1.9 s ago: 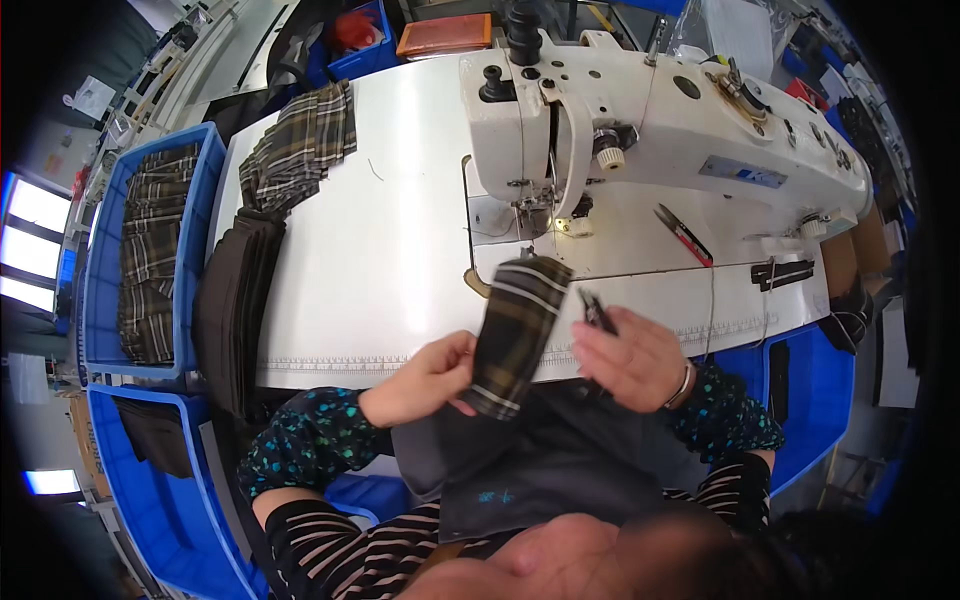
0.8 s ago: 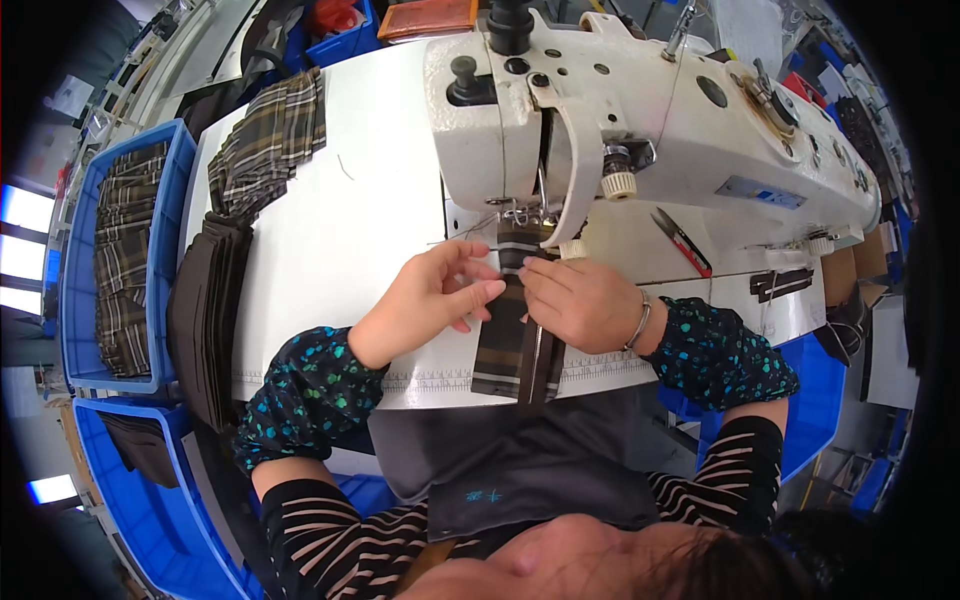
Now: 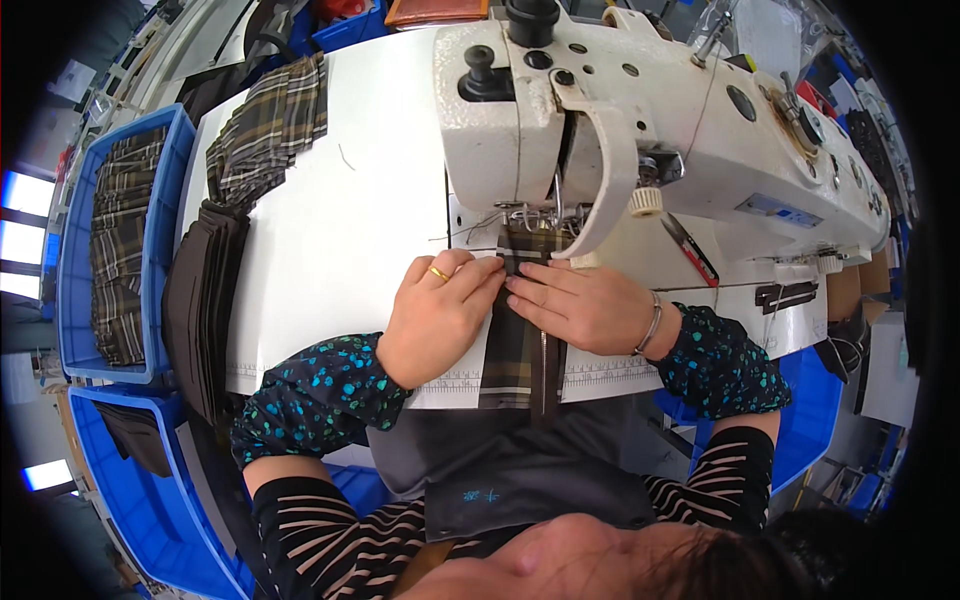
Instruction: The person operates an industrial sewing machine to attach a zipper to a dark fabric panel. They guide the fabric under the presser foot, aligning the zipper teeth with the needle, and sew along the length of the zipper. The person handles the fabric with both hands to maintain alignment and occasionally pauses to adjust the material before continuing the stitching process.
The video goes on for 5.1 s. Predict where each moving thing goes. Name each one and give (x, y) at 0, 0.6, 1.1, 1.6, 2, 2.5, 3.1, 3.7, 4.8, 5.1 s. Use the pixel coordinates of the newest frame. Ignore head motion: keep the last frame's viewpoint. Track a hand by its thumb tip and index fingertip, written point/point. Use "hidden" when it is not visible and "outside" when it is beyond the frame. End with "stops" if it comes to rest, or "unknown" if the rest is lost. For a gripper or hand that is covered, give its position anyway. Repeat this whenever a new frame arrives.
plaid fabric piece: (519, 318) (533, 317) (539, 316) (539, 304) (540, 300) (543, 299) (545, 297) (546, 298) (545, 309) (544, 310)
dark zipper with metal teeth: (546, 339) (547, 338) (550, 329) (551, 336) (550, 321) (550, 327) (542, 328) (536, 314) stops
left hand: (480, 300)/(500, 273) (505, 298)/(506, 247) (511, 302)/(511, 254) (505, 286)/(507, 233) (507, 296)/(511, 245) (523, 325)/(509, 241) (518, 321)/(514, 239) (513, 319)/(505, 240) (517, 341)/(500, 256) (517, 333)/(499, 251)
right hand: (548, 320)/(518, 300) (537, 296)/(528, 282) (548, 283)/(529, 258) (541, 300)/(523, 277) (544, 367)/(528, 352) (547, 384)/(541, 364) (540, 300)/(524, 281) (542, 295)/(522, 265) (545, 303)/(527, 257) (546, 298)/(523, 255)

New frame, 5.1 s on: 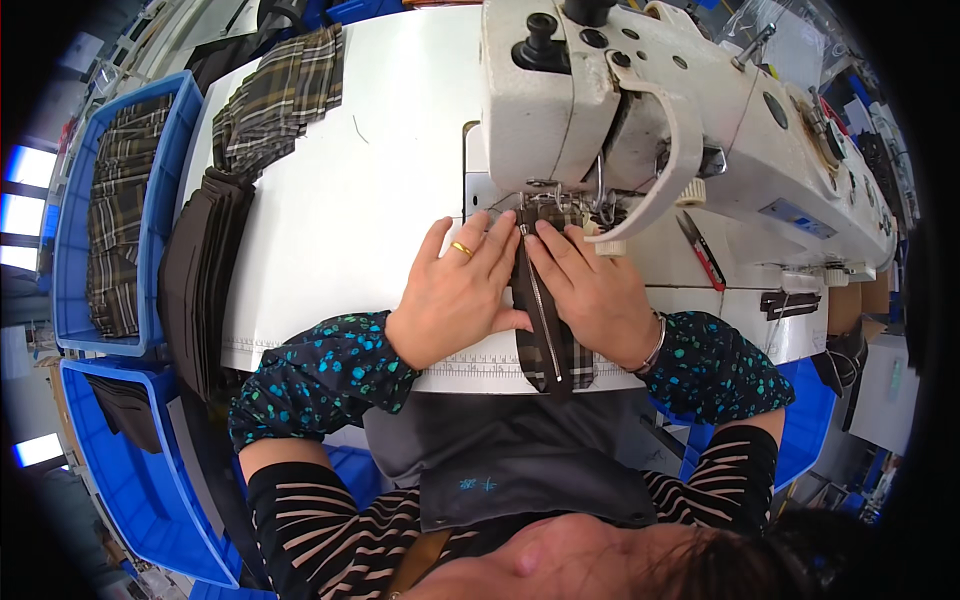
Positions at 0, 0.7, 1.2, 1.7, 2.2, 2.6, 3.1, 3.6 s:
plaid fabric piece: (554, 298) (555, 300) (555, 300) (564, 292) (564, 288) (568, 282) (570, 274) (580, 281)
dark zipper with metal teeth: (540, 307) (539, 307) (541, 307) (550, 301) (544, 296) (540, 282) stops
left hand: (524, 319)/(511, 235) (511, 308)/(520, 237) (509, 302)/(520, 236) (519, 288)/(531, 223) (512, 294)/(537, 235) (518, 372)/(536, 347) (532, 376)/(534, 352) (390, 322)/(379, 305)
right hand: (556, 286)/(536, 241) (552, 285)/(538, 245) (551, 288)/(534, 245) (560, 272)/(544, 228) (562, 303)/(553, 255) (549, 397)/(551, 365) (569, 388)/(564, 361) (562, 298)/(548, 243)

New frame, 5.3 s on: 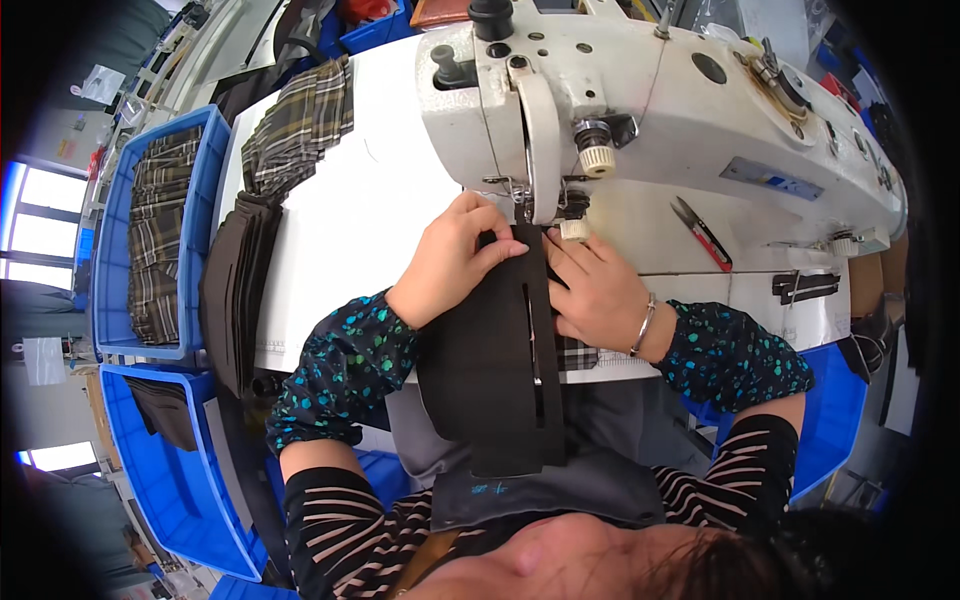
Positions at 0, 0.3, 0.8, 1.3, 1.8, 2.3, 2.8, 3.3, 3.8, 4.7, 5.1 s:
dark zipper with metal teeth: (531, 318) (535, 316) (532, 314) (538, 312) (537, 305) (541, 281) (539, 285) (541, 286) (537, 288) (537, 285) (538, 280)
dark fabric panel with slot: (492, 348) (493, 342) (489, 332) (492, 335) (493, 329) (492, 292) stops
left hand: (521, 256)/(498, 230) (519, 246)/(505, 238) (504, 272)/(524, 235) (506, 264)/(528, 218) (509, 252)/(515, 206) (511, 230)/(505, 191) (515, 282)/(522, 236) (513, 277)/(523, 234) (509, 279)/(525, 235) (518, 280)/(523, 239) (521, 274)/(527, 229)
right hand: (558, 316)/(545, 274) (558, 303)/(546, 274) (554, 306)/(546, 276) (558, 299)/(540, 266) (562, 302)/(537, 264) (550, 319)/(541, 267) (556, 313)/(540, 266) (553, 321)/(543, 269) (560, 309)/(552, 281) (548, 298)/(538, 235) (546, 291)/(538, 229)

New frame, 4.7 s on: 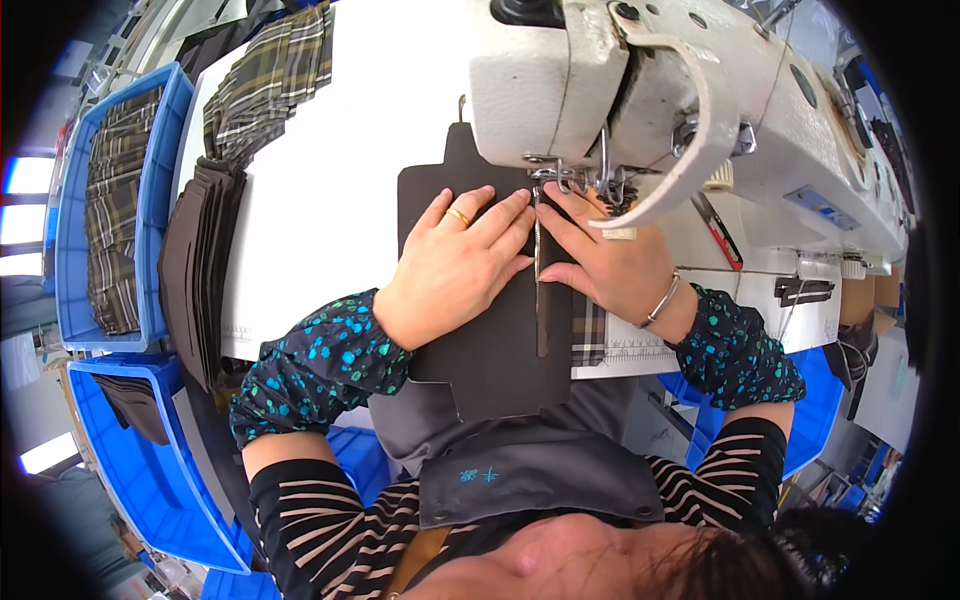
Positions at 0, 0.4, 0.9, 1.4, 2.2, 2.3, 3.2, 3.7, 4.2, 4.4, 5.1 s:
plaid fabric piece: (586, 300) (589, 300) (588, 303) (584, 303) (585, 260) (585, 263) (584, 265) (586, 269) (586, 236) (585, 239) (591, 232)
dark fabric panel with slot: (487, 276) (489, 274) (489, 277) (491, 279) (487, 254) (487, 256) (482, 267) (483, 266) (486, 267) stops
left hand: (517, 260)/(526, 215) (521, 253)/(530, 203) (519, 251)/(529, 204) (515, 261)/(524, 200) (472, 347)/(502, 325) (476, 350)/(504, 325) (503, 387)/(536, 357) (516, 393)/(532, 355) (519, 368)/(529, 348) (525, 295)/(532, 214) (525, 299)/(538, 210)
right hand: (548, 280)/(542, 212) (546, 273)/(543, 204) (545, 273)/(543, 204) (544, 267)/(547, 215) (554, 364)/(542, 343) (559, 367)/(548, 344) (565, 382)/(575, 382) (566, 389)/(579, 388) (551, 350)/(541, 288) (551, 350)/(544, 287) (559, 350)/(550, 285)

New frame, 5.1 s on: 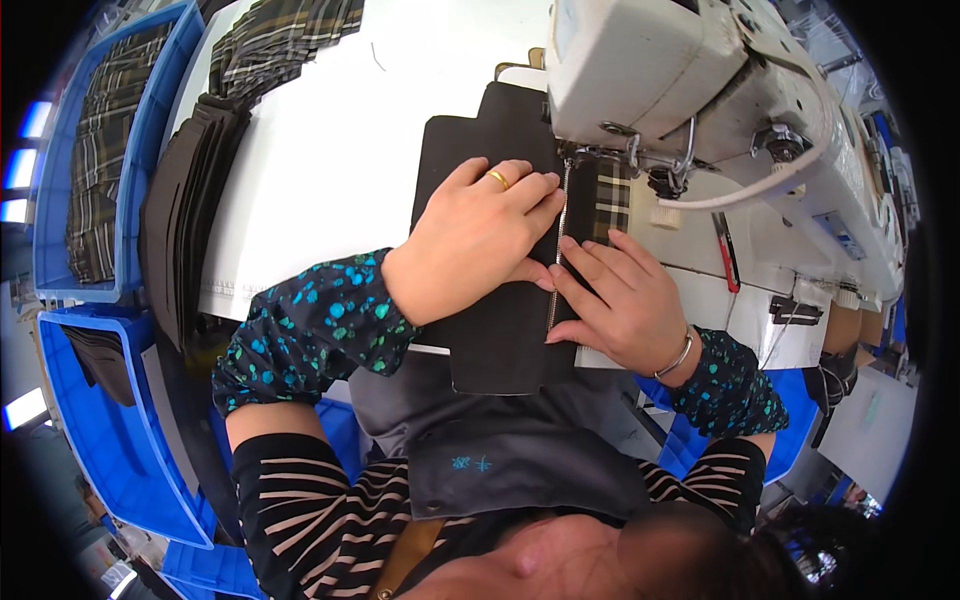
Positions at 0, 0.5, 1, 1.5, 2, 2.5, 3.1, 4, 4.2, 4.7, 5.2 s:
plaid fabric piece: (609, 222) (611, 220) (608, 256) (608, 256) (608, 256) (608, 256) (608, 256) (608, 256) (608, 256) (601, 299) (602, 289)
left hand: (533, 281)/(559, 192) (552, 243)/(547, 153) (552, 256)/(558, 174) (554, 254)/(558, 173) (562, 255)/(566, 172) (561, 254)/(561, 170) (550, 253)/(550, 169) (534, 248)/(545, 170) (536, 250)/(545, 170) (529, 274)/(545, 204) (534, 255)/(552, 184)

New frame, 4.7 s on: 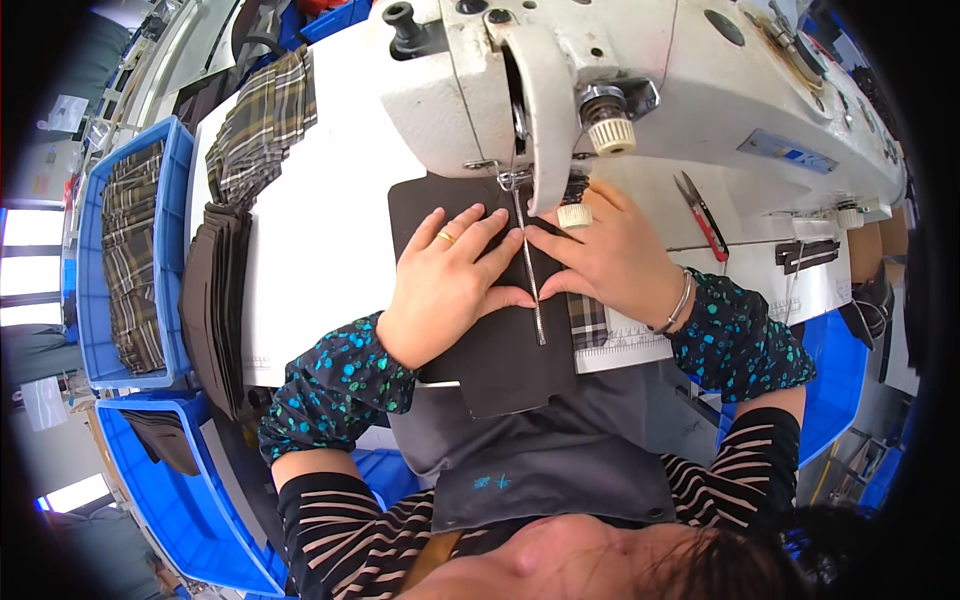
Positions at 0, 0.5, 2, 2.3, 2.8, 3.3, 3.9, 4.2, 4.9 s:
dark zipper with metal teeth: (531, 270) (529, 255) (523, 226) (522, 225) (518, 213) (519, 211) (518, 192) stops
dark fabric panel with slot: (483, 282) (482, 267) (476, 220) (474, 218) (470, 212) (470, 211) (471, 190) stops
left hand: (518, 300)/(514, 233) (518, 282)/(515, 213) (519, 278)/(507, 201) (519, 273)/(506, 199) (503, 272)/(510, 243) (515, 291)/(518, 247) (515, 254)/(513, 211) (513, 264)/(507, 222) (517, 256)/(515, 212)
right hand: (552, 298)/(533, 233) (548, 279)/(540, 219) (544, 282)/(541, 222) (544, 279)/(537, 219) (556, 277)/(537, 250) (556, 283)/(538, 253) (566, 242)/(535, 218) (570, 247)/(548, 234) (564, 248)/(544, 223)

